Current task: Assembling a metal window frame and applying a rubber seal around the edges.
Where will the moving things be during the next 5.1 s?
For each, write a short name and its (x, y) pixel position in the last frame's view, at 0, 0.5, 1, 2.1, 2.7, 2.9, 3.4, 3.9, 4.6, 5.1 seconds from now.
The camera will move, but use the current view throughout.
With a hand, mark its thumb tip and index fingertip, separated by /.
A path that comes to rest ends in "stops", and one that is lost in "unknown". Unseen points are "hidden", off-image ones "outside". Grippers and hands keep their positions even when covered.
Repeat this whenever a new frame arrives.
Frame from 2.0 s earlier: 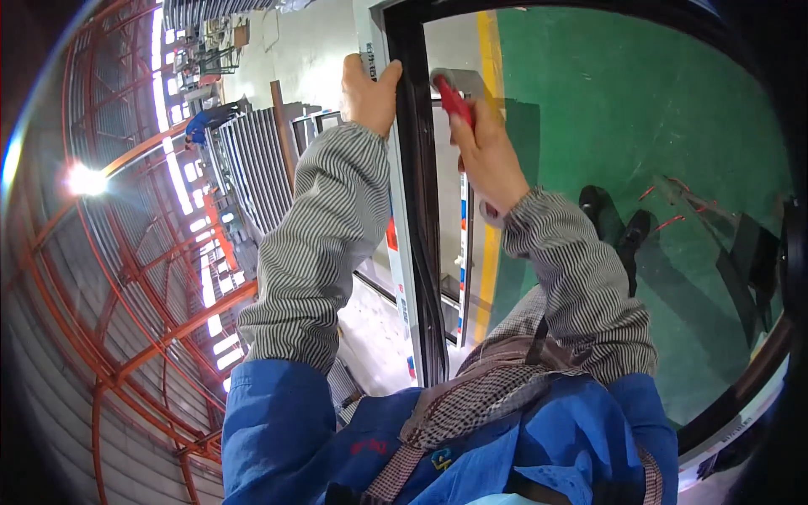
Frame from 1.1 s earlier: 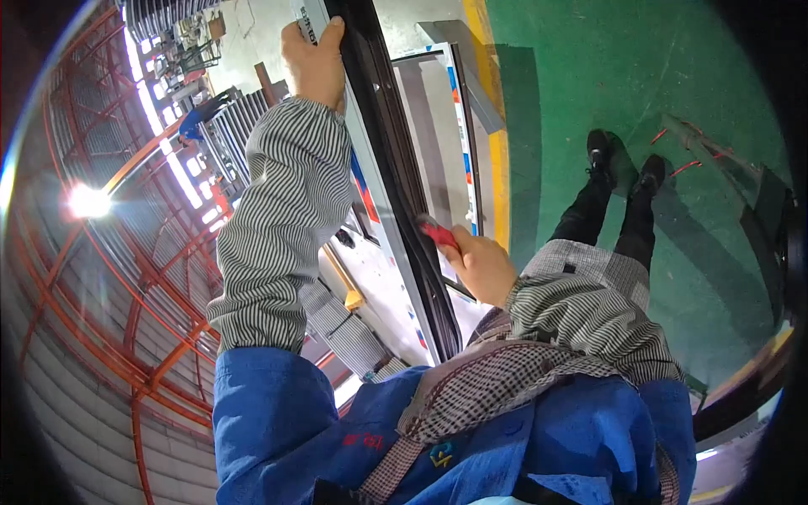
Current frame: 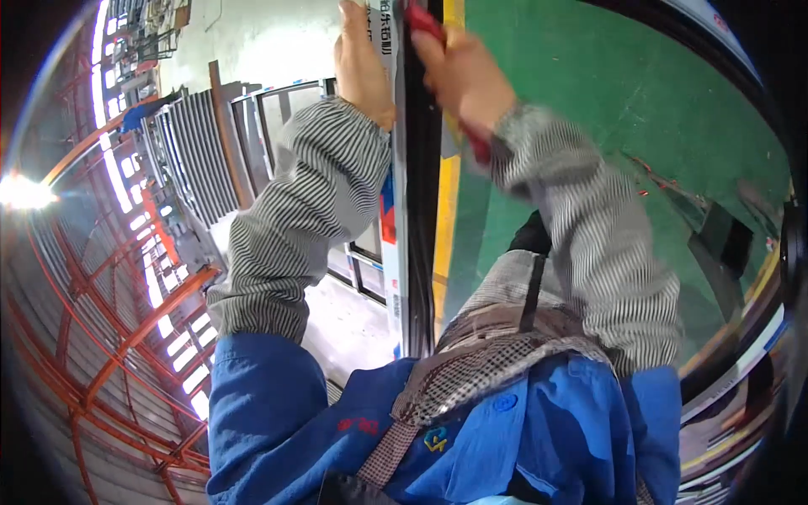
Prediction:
red seal roller tool: (448, 69) (466, 68) (446, 105) (509, 111) (539, 157) (526, 155) (494, 132) (446, 177) (441, 269) (436, 289)
left hand: (331, 13)/(377, 4) (352, 4)/(375, 5) (359, 6)/(380, 13) (412, 69)/(372, 70) (410, 47)/(363, 52) (410, 50)/(361, 49) (397, 81)/(350, 63) (393, 72)/(348, 57) (395, 79)/(343, 60) (410, 286)/(371, 272)
right hand: (414, 54)/(426, 65) (437, 54)/(446, 72) (434, 77)/(442, 88) (481, 98)/(488, 104) (516, 150)/(521, 151) (505, 148)/(510, 148) (479, 113)/(476, 124) (433, 157)/(439, 161) (436, 260)/(443, 258) (431, 280)/(437, 275)

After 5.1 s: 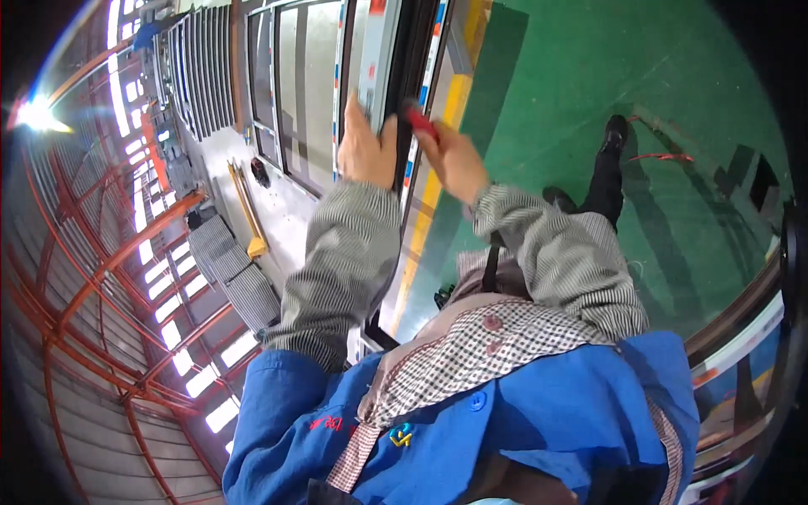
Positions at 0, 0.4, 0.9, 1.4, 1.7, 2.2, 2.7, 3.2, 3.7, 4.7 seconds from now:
red seal roller tool: (429, 136) (461, 142) (457, 53) (434, 94) (429, 193) (454, 77) outside (503, 169) (359, 79) (373, 270)
left hand: (399, 118)/(356, 89) (403, 104)/(372, 87) (408, 102)/(372, 79) (398, 108)/(362, 86) (386, 112)/(355, 86) (380, 114)/(373, 88) (388, 116)/(381, 91) (413, 160)/(381, 141) (412, 161)/(390, 155) (363, 262)/(375, 261)
right hand: (426, 118)/(433, 123) (448, 123)/(447, 126) (432, 69)/(443, 66) (421, 100)/(427, 107) (418, 196)/(425, 195) (433, 63)/(447, 74) outside (475, 142)/(485, 158) (318, 81)/(344, 83) (365, 247)/(339, 242)

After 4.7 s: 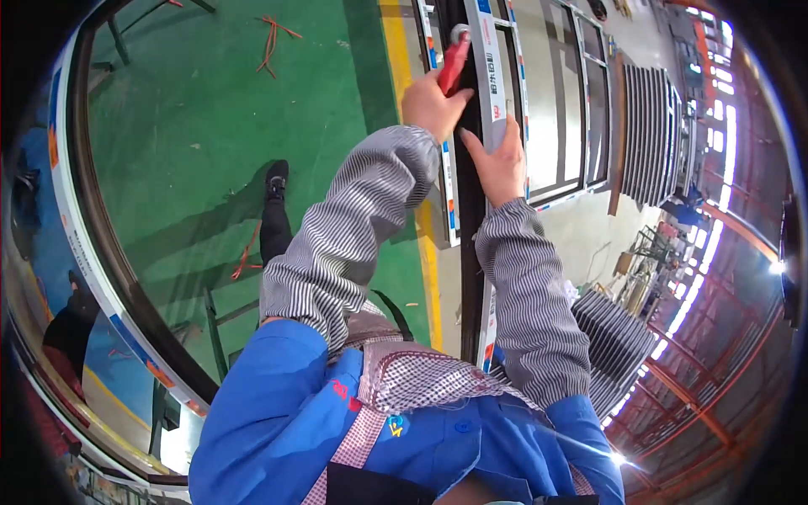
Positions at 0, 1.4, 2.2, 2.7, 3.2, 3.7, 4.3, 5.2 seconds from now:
red seal roller tool: (449, 73) (430, 33) (447, 27) (397, 89) (449, 236) (453, 231) (438, 197) (456, 249)
left hand: (469, 93)/(450, 85) (450, 48)/(434, 40) (461, 48)/(447, 43) (401, 79)/(394, 83) (447, 244)/(447, 242) (452, 242)/(446, 235) (443, 215)/(437, 206) (459, 256)/(449, 248)
right hand: (472, 135)/(508, 116) (468, 99)/(508, 86) (457, 69)/(495, 58) (458, 55)/(502, 49) (501, 135)/(500, 129) (506, 198)/(484, 204) (502, 196)/(488, 206) (497, 198)/(485, 205)

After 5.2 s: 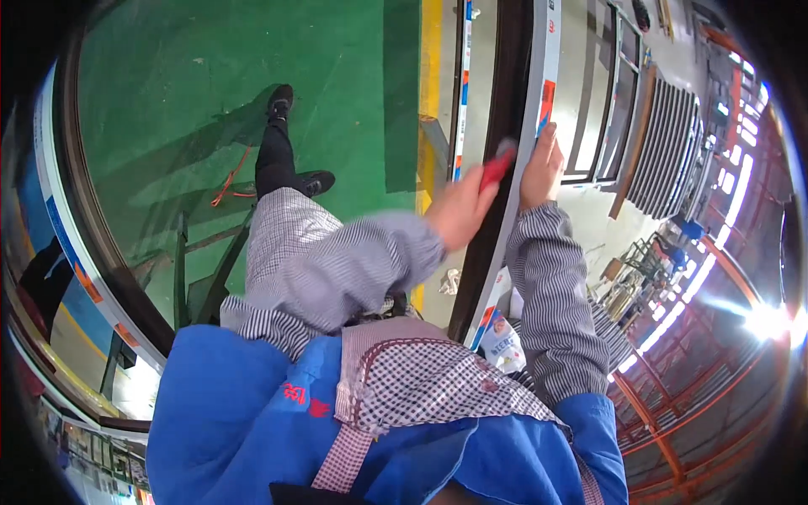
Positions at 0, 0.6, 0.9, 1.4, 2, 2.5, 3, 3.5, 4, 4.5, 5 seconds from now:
red seal roller tool: (490, 177) (478, 187) (482, 157) (499, 92) (488, 82) (517, 60) (531, 61) (460, 98) (487, 156) (500, 133) (510, 44)
left hand: (494, 185)/(481, 175) (486, 198)/(475, 192) (490, 166)/(477, 164) (504, 120)/(493, 115) (506, 95)/(494, 85) (526, 80)/(513, 68) (522, 73)/(520, 60) (472, 99)/(455, 93) (492, 167)/(488, 165) (501, 146)/(491, 146) (517, 53)/(503, 62)
right hand: (552, 125)/(529, 136) (552, 130)/(526, 138) (548, 126)/(524, 132) (550, 126)/(533, 126) (515, 135)/(539, 133) (534, 86)/(551, 98) (518, 84)/(573, 67) (522, 76)/(578, 65) (537, 67)/(577, 51) (563, 66)/(574, 67) (568, 62)/(557, 69)

